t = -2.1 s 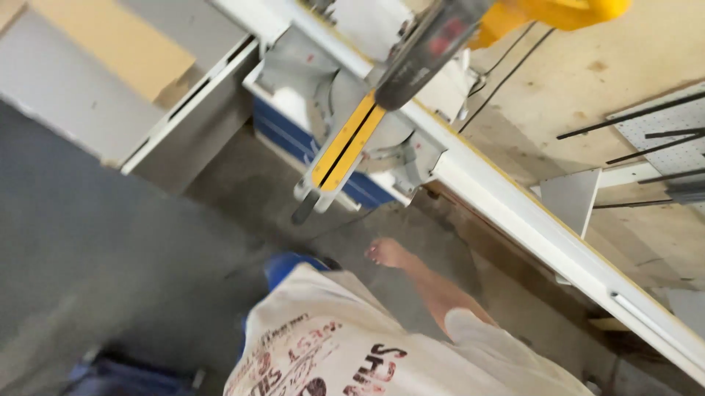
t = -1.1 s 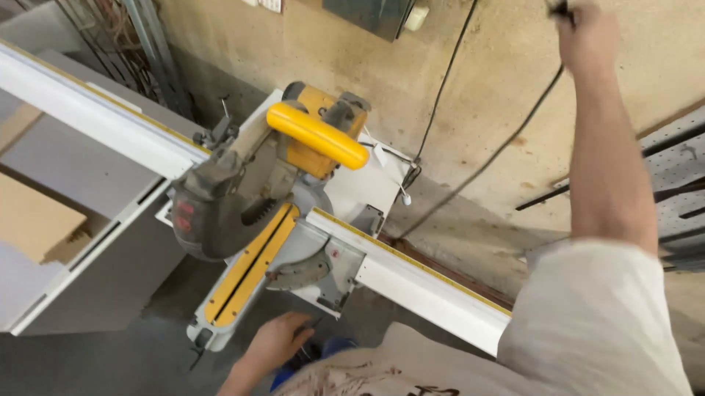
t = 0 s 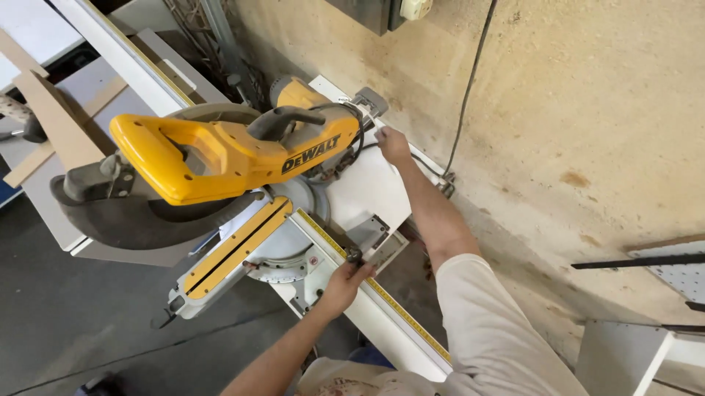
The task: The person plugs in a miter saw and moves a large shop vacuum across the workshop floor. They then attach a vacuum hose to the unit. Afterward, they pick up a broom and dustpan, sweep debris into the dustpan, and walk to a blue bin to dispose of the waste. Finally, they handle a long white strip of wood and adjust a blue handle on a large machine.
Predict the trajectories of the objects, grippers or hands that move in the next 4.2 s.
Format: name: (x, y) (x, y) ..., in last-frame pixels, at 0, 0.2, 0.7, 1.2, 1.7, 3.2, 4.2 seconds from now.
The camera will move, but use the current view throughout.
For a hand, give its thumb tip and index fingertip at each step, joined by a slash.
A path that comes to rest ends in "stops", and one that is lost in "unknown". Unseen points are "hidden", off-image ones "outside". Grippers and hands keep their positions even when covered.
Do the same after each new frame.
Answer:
black power plug with cord: (355, 255) (354, 254) (373, 206) (386, 217) (373, 258) (361, 247) (387, 241)
white extension cord with inline switch: (390, 157) (399, 158) (435, 251) (426, 302) (421, 176) (434, 104) (448, 110)
left hand: (369, 266)/(374, 272) (371, 261)/(373, 261) (386, 203)/(395, 201) (411, 220)/(409, 208) (387, 264)/(389, 271) (373, 257)/(375, 258) (392, 249)/(387, 250)
right hand: (373, 132)/(377, 134) (392, 119)/(386, 120) (436, 217)/(437, 223) (419, 228)/(433, 208) (493, 51)/(495, 23) (489, 27)/(497, 12) (404, 200)/(399, 206)

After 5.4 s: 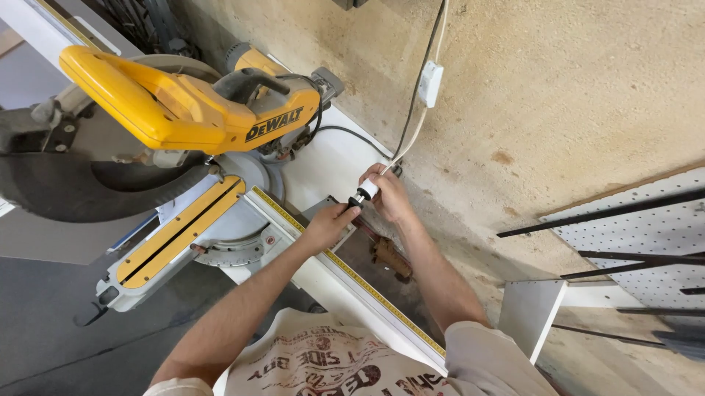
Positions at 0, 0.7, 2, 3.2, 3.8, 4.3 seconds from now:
left hand: (356, 209)/(352, 215) (356, 203)/(350, 222) outside outside outside outside
right hand: (367, 175)/(365, 175) (359, 179)/(359, 182) (254, 238)/(259, 247) outside outside outside

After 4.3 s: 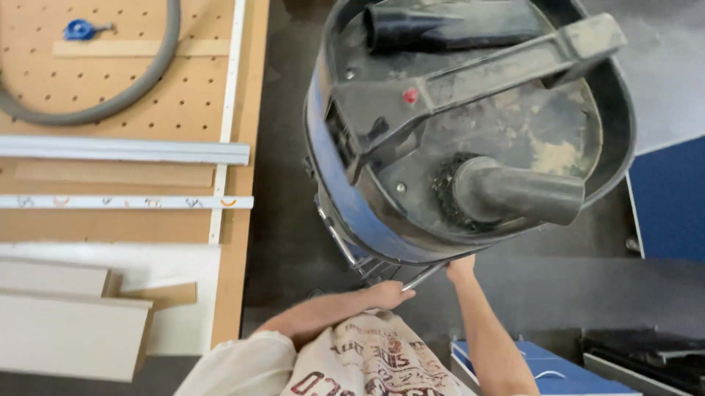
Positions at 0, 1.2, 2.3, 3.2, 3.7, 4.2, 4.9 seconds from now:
blue and black shop vacuum: (452, 148) (344, 137) (309, 102) (342, 88) (342, 69) (330, 82) (326, 45)
long black vacuum power cord: (410, 252) (410, 252) (410, 252) (410, 252) (410, 252) (442, 197) (334, 252)
left hand: (414, 289)/(400, 292) (374, 277)/(360, 284) (359, 223)/(337, 233) (341, 195)/(313, 191) (410, 220)/(393, 224) (463, 211)/(456, 216) (337, 255)/(336, 253)
right hand: (449, 235)/(452, 240) (446, 325)/(446, 330) (439, 198)/(442, 176) (416, 167)/(420, 160) (411, 170)/(406, 166) (425, 168)/(426, 168) (385, 194)/(377, 180)

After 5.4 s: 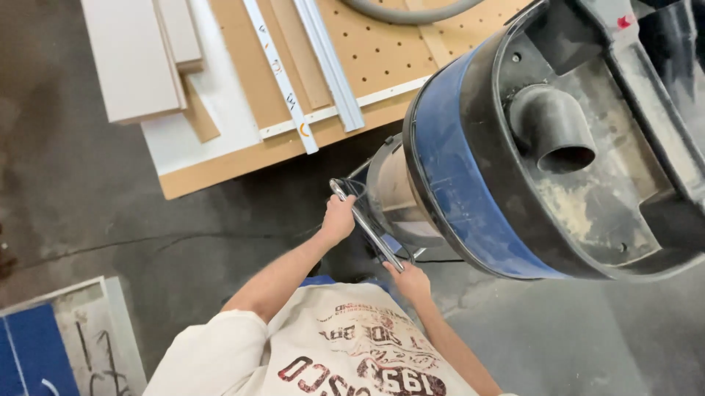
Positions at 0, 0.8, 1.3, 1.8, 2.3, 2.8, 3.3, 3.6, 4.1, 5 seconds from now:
blue and black shop vacuum: (529, 160) (543, 160) (530, 110) (533, 100) (578, 131) (614, 159) stops
long black vacuum power cord: (209, 234) (349, 152) (378, 258) stops
left hand: (346, 210)/(351, 198) (352, 156)/(354, 153) (434, 186)/(442, 171) (444, 188)/(442, 181) (489, 198)/(485, 185) (541, 333)/(529, 333) (531, 389)/(513, 385) (501, 391)/(488, 386) outside (442, 393)/(436, 391)
right hand: (384, 263)/(401, 274) (426, 225)/(438, 233) (448, 218)/(456, 223) (526, 286)/(523, 288) (630, 332)/(629, 344) (635, 305)/(625, 298) (627, 269)/(623, 269) (609, 272)/(608, 275) (554, 249)/(548, 246) (516, 284)/(510, 280)

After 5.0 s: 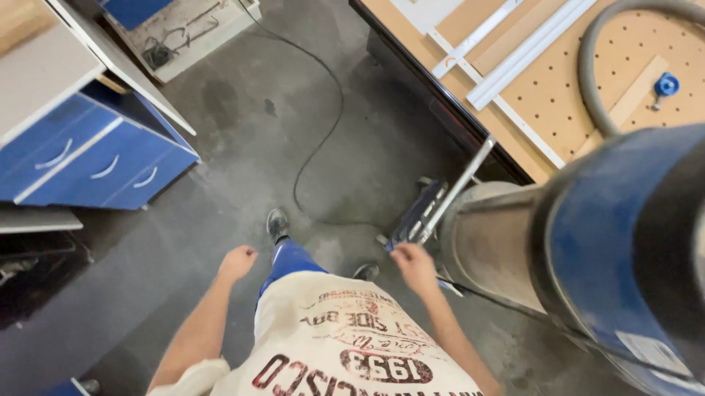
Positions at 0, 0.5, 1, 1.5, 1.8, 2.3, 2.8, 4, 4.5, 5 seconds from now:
blue and black shop vacuum: (589, 247) (551, 228) (574, 233) (585, 252) (605, 257) (558, 245) (614, 233) stops
gray vacuum hose: (587, 66) (587, 66) (587, 66) (587, 66) (587, 66) (587, 66) (587, 66) (587, 66) (587, 66) outside
left hand: (256, 251)/(254, 252) (200, 182)/(198, 185) (282, 122)/(279, 124) (411, 49)/(411, 53) (436, 68)/(434, 71) (440, 106)/(437, 112) (405, 279)/(403, 275) (586, 380)/(576, 374) (649, 332)/(636, 329) (682, 287)/(676, 292)
right hand: (398, 250)/(398, 248) (433, 192)/(443, 199) (442, 189)/(446, 200) (432, 194)/(439, 195) (441, 186)/(445, 194) (437, 178)/(440, 195) (360, 290)/(358, 289) outside (669, 281)/(666, 279) outside

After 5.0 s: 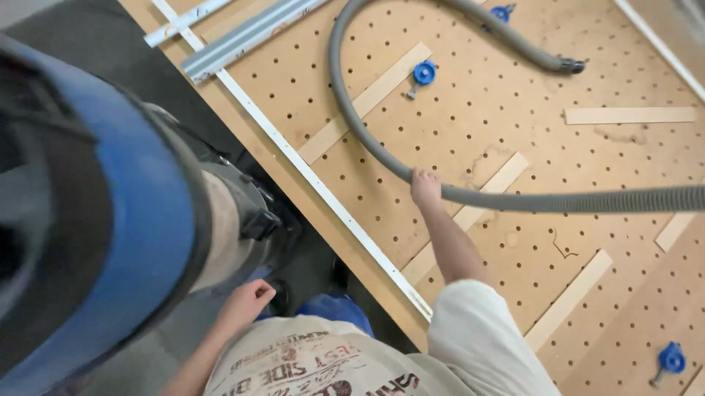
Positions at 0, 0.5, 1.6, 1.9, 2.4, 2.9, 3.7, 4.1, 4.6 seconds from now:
gray vacuum hose: (419, 179) (465, 239) (431, 301) (434, 278) (425, 285) outside outside outside (463, 369)
left hand: (272, 295)/(272, 301) (343, 252)/(339, 255) (414, 172)/(407, 179) (454, 234)/(440, 226) (368, 227)/(362, 224) (299, 252)/(296, 259) (299, 254)/(292, 261) (310, 264)/(299, 270) (307, 260)/(303, 265)
right hand: (417, 184)/(414, 176) (488, 241)/(493, 237) unknown

